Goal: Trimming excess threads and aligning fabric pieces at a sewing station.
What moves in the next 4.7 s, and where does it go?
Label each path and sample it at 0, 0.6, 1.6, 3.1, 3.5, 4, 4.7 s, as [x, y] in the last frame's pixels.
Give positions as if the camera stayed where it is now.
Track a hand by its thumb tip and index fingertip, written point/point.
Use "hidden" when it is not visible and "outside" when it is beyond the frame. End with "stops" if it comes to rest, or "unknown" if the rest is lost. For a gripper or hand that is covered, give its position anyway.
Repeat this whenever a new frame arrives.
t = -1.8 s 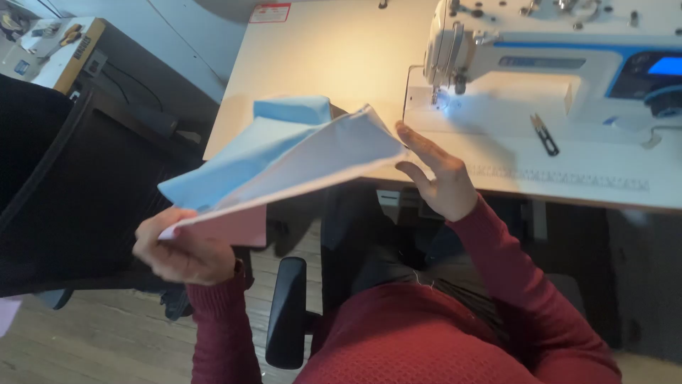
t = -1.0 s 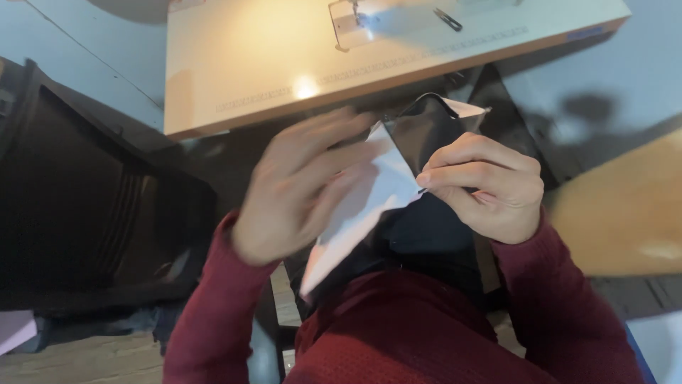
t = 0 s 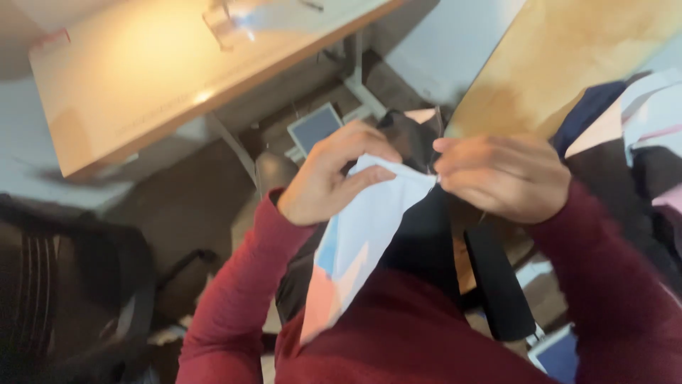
sewn pink, black, blue and white fabric piece: [373, 213] [305, 203] [350, 205] [338, 170] [382, 161] [376, 180] [374, 201]
left hand: [392, 177]/[395, 162] [187, 111]/[191, 122] [383, 304]/[384, 280] [390, 245]/[377, 245] [373, 189]/[358, 182] [379, 207]/[373, 193] [359, 179]/[356, 172]
right hand: [437, 181]/[446, 176] [433, 140]/[448, 111] [444, 169]/[435, 130] [361, 113]/[368, 125] [407, 85]/[406, 98] [396, 164]/[450, 144] [421, 162]/[426, 157]

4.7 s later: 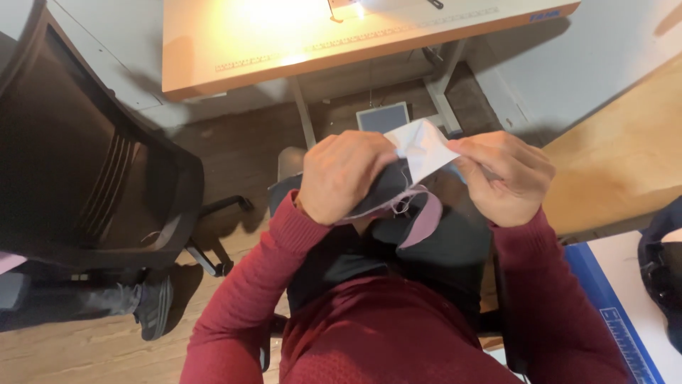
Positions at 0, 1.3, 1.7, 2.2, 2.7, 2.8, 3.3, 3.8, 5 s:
sewn pink, black, blue and white fabric piece: [400, 181] [382, 181] [375, 171] [394, 166] [418, 198] [417, 206] [416, 209] [384, 200] [360, 218]
left hand: [389, 157]/[388, 149] [380, 144]/[368, 137] [382, 136]/[363, 125] [375, 137]/[374, 127] [386, 150]/[386, 135] [385, 155]/[381, 143] [408, 221]/[386, 146] [366, 169]/[368, 160] [254, 137]/[253, 129]
right hand: [454, 152]/[461, 144] [422, 153]/[420, 144] [383, 167]/[406, 142] [427, 128]/[423, 118] [476, 138]/[470, 130] [484, 146]/[477, 138] [461, 153]/[457, 145] [446, 157]/[443, 148] [453, 192]/[458, 194]

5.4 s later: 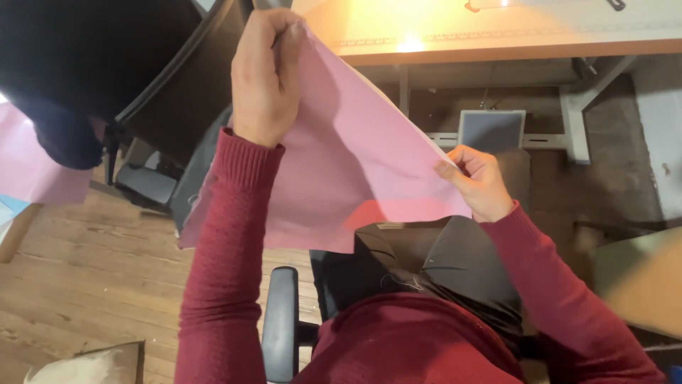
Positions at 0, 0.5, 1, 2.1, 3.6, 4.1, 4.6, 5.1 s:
sewn pink, black, blue and white fabric piece: [341, 155] [364, 134] [342, 121] [348, 73] [337, 62] [335, 60] [331, 30] [322, 44]
black thread snips: [615, 3] [615, 3] [615, 3] [615, 3] [615, 3] [615, 3] [615, 3] [531, 18]
left hand: [290, 30]/[288, 25] [386, 44]/[386, 43] [386, 39]/[375, 34] outside outside [413, 16]/outside [415, 14]/outside [401, 8]/outside
right hand: [438, 168]/[440, 172] [415, 141]/[443, 82] [400, 113]/[410, 110] [416, 87]/[418, 83] [418, 103]/[415, 107] [423, 101]/[419, 104] [503, 21]/[501, 16] [519, 5]/[529, 3]

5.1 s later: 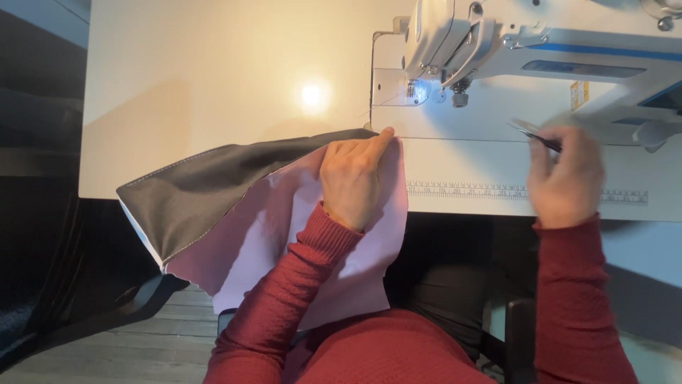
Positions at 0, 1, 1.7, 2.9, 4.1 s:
sewn pink, black, blue and white fabric piece: [272, 213] [277, 216] [284, 209] [294, 246] [295, 248]
black thread snips: [538, 135] [428, 128] [499, 118] stops
left hand: [385, 153]/[390, 131] [381, 157]/[380, 132] [372, 135]/[381, 108] [356, 201]/[358, 190] [336, 164]/[333, 160]
right hand: [534, 144]/[547, 146] [421, 137]/[427, 129] [391, 221]/[393, 236] [394, 254]/[395, 237] [381, 232]/[382, 214]

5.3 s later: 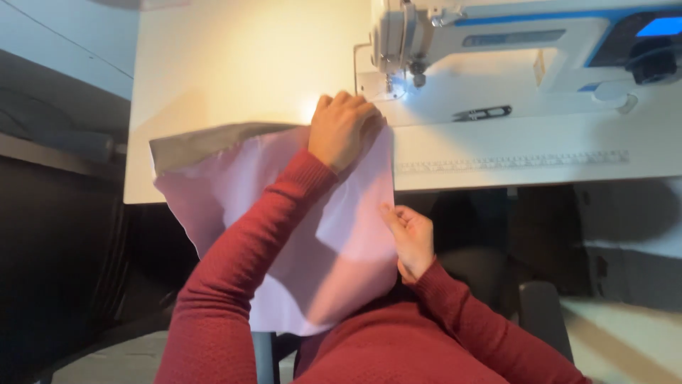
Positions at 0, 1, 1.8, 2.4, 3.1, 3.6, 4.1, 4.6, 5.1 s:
sewn pink, black, blue and white fabric piece: [288, 213] [282, 194] [264, 176] [268, 179] [280, 189] [281, 187] [277, 184] [265, 171] [269, 168]
left hand: [379, 123]/[373, 122] [380, 153]/[375, 115] [372, 147]/[363, 105] [372, 149]/[361, 119] [384, 147]/[379, 106] [388, 143]/[379, 101] [383, 139]/[377, 97] [377, 124]/[373, 84] [381, 126]/[374, 86]
right hand: [383, 208]/[381, 217] [392, 213]/[393, 224] [392, 118]/[377, 93] [364, 101]/[362, 62] [389, 221]/[395, 237] [394, 213]/[390, 229] [393, 210]/[381, 224] [386, 208]/[391, 227] [389, 206]/[391, 225]

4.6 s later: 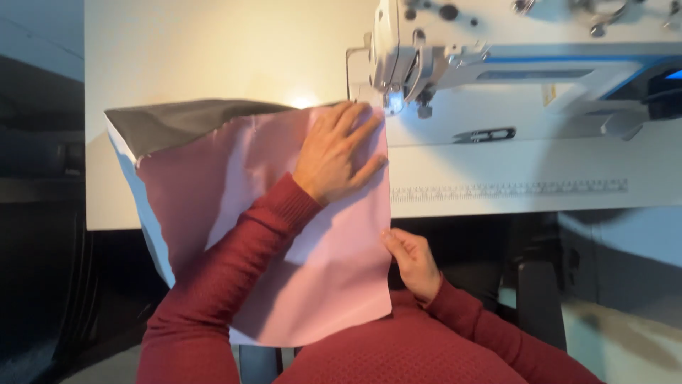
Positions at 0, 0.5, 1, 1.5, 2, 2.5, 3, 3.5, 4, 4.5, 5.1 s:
right hand: [386, 238]/[390, 258] [389, 237]/[391, 257] [389, 233]/[389, 253] [389, 233]/[387, 251] [387, 236]/[384, 250] [384, 239]/[383, 251] [384, 242]/[381, 253] [429, 234]/[424, 230] [555, 166]/[598, 143] [563, 172]/[597, 151] [564, 173]/[579, 172]

